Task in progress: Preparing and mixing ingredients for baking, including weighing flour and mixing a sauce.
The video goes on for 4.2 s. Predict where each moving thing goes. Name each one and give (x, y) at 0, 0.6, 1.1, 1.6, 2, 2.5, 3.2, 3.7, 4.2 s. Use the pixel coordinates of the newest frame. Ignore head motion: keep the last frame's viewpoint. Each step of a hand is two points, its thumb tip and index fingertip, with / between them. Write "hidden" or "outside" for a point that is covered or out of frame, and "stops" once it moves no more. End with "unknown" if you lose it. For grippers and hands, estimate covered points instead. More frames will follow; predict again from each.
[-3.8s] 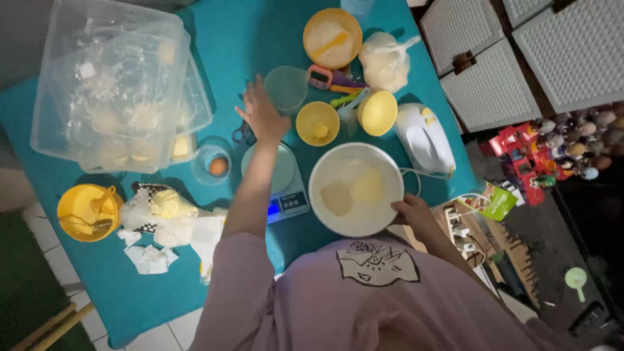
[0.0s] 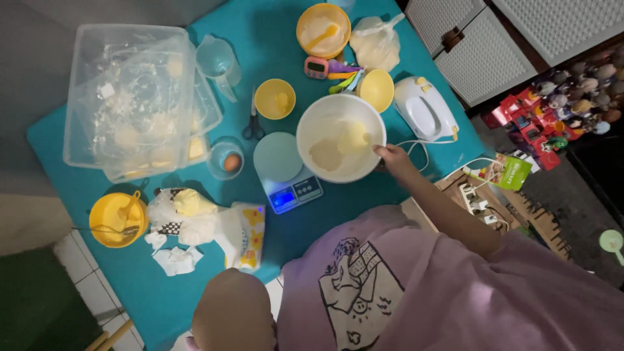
white mixing bowl: (340, 138) (337, 141) (352, 148) stops
green spaghetti sauce pouch: hidden hidden hidden (195, 276) (195, 276) (206, 269) (227, 252) (259, 123) (255, 138)
right hand: (375, 147)/(370, 151) (372, 148)/(376, 159) (363, 54)/(385, 29) (367, 43)/(377, 27) (382, 80)/(373, 83) (364, 138)/(359, 156) (264, 258)/(223, 216) (266, 132)/(265, 123) (263, 160)/(260, 132)

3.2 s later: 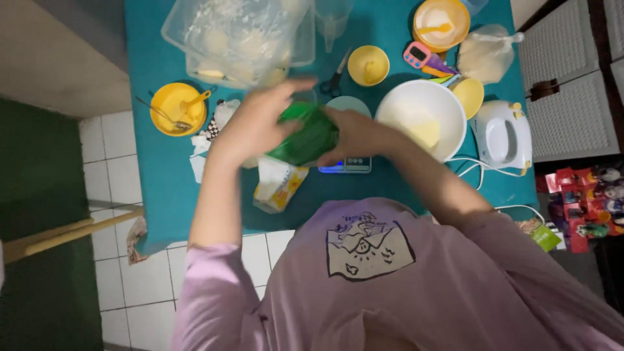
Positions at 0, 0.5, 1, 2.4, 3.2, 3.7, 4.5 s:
green spaghetti sauce pouch: (303, 135) (384, 31) (368, 47) (363, 25) (357, 73) (364, 101) (367, 91)
left hand: (298, 128)/(310, 79) (366, 62)/(358, 49) (307, 64)/(342, 55) (351, 96)/(320, 40) (326, 80)/(332, 68) (354, 84)/(355, 78) (355, 87)/(357, 83)
right hand: (323, 162)/(307, 107) (380, 46)/(380, 40) (362, 73)/(368, 49) (390, 88)/(388, 55) (384, 106)/(393, 56) (371, 82)/(369, 78) (373, 92)/(372, 82)

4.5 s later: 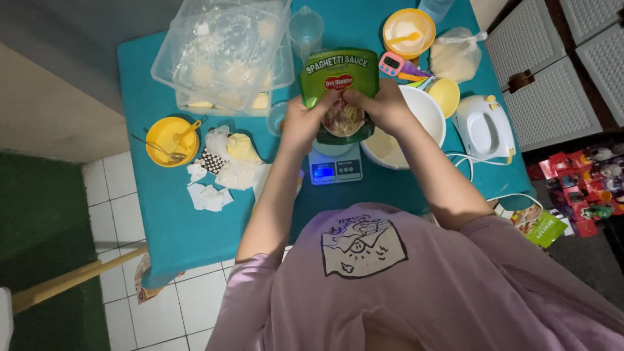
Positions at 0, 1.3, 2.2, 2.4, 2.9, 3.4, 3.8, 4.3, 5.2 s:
green spaghetti sauce pouch: (340, 96) (333, 91) (325, 127) (326, 133) (327, 134) (331, 131) (343, 117) (353, 105) (344, 136)
left hand: (330, 95)/(332, 91) (331, 102)/(335, 98) (329, 138)/(330, 135) (329, 143)/(328, 143) (329, 142)/(330, 141) (332, 139)/(336, 137) (344, 153)/(328, 118) (347, 150)/(353, 124) (337, 139)/(331, 126)
right hand: (347, 98)/(346, 88) (339, 97)/(335, 94) (346, 161)/(337, 131) (346, 166)/(337, 136) (348, 166)/(339, 136) (356, 157)/(345, 138) (359, 149)/(355, 127) (367, 141)/(369, 118) (353, 125)/(348, 123)

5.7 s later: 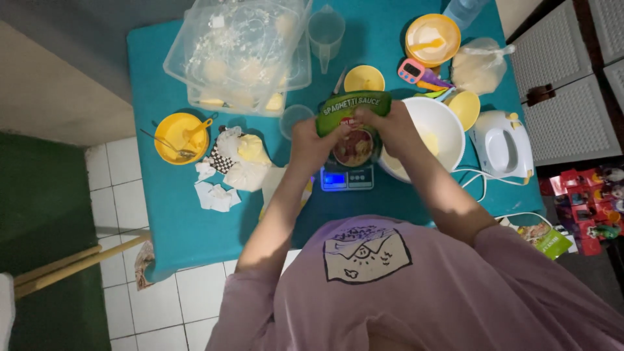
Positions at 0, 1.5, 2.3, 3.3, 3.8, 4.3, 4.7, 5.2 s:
white mixing bowl: (425, 139) (425, 139) (425, 139) (425, 139) (425, 139) (425, 139) (404, 132) (399, 125)
green spaghetti sauce pouch: (353, 127) (145, 28) (124, 60) (158, 63) stops
white and yellow tissue pack: (280, 193) (280, 193) (280, 193) (280, 193) (280, 193) (268, 190) (279, 185) (267, 178)
left hand: (348, 129)/(341, 124) (139, 35)/(151, 46) (143, 67)/(139, 75) (247, 107)/(248, 92) (294, 147)/(287, 146) (271, 192)/(258, 185) (284, 176)/(270, 160) (300, 172)/(294, 159)
right hand: (357, 114)/(356, 109) (346, 107)/(357, 63) (365, 115)/(373, 89) (458, 121)/(465, 102) (452, 128)/(446, 126) (417, 131)/(420, 124) (426, 152)/(425, 163) (431, 137)/(427, 147)

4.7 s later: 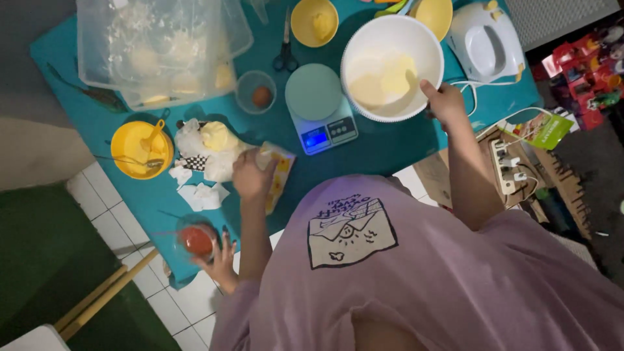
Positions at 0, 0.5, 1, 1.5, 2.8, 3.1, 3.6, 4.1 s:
white mixing bowl: (392, 68) (384, 68) outside outside outside stops
clear cup of red sauce: (196, 240) (196, 240) (196, 240) (179, 180) (345, 79) (414, 80) (443, 60) (438, 39)
red plastic spoon: (168, 233) (168, 233) (168, 233) (164, 200) hidden (404, 53) (470, 29) (474, 30)
left hand: (277, 163)/(256, 151) (291, 155)/(280, 143) (225, 153)/(214, 151) (216, 188)/(171, 216) (330, 123)/(289, 81) (397, 111)/(354, 48) (383, 46)/(420, 37) (384, 20)/(428, 11)
right hand: (423, 83)/(424, 95) (425, 68)/(423, 80) outside outside (338, 113)/(333, 107) (409, 86)/(407, 87) (447, 33)/(459, 21) (464, 40)/(456, 34)

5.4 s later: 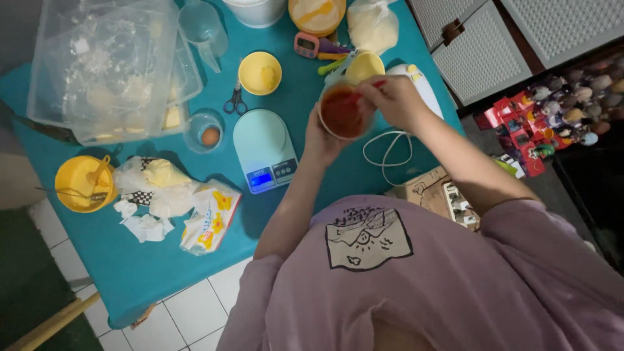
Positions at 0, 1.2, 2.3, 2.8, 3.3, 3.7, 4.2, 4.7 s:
clear cup of red sauce: (345, 110) (356, 112) (329, 109) (315, 106) (327, 120) (329, 127) stops
red plastic spoon: (365, 93) (373, 86) (349, 93) (355, 103) (357, 110) (352, 114) stops
left hand: (316, 104)/(341, 93) (339, 94)/(364, 81) (301, 99)/(325, 86) (280, 102)/(305, 90) (283, 112)/(319, 106) (302, 116)/(321, 118) (240, 164)/(256, 154) (147, 204)/(164, 190)
right hand: (364, 93)/(359, 96) (384, 102)/(376, 97) (351, 99)/(346, 96) (352, 92)/(345, 101) (350, 107)/(350, 114) (343, 108)/(337, 112) (382, 90)/(383, 82) (230, 118)/(225, 113)

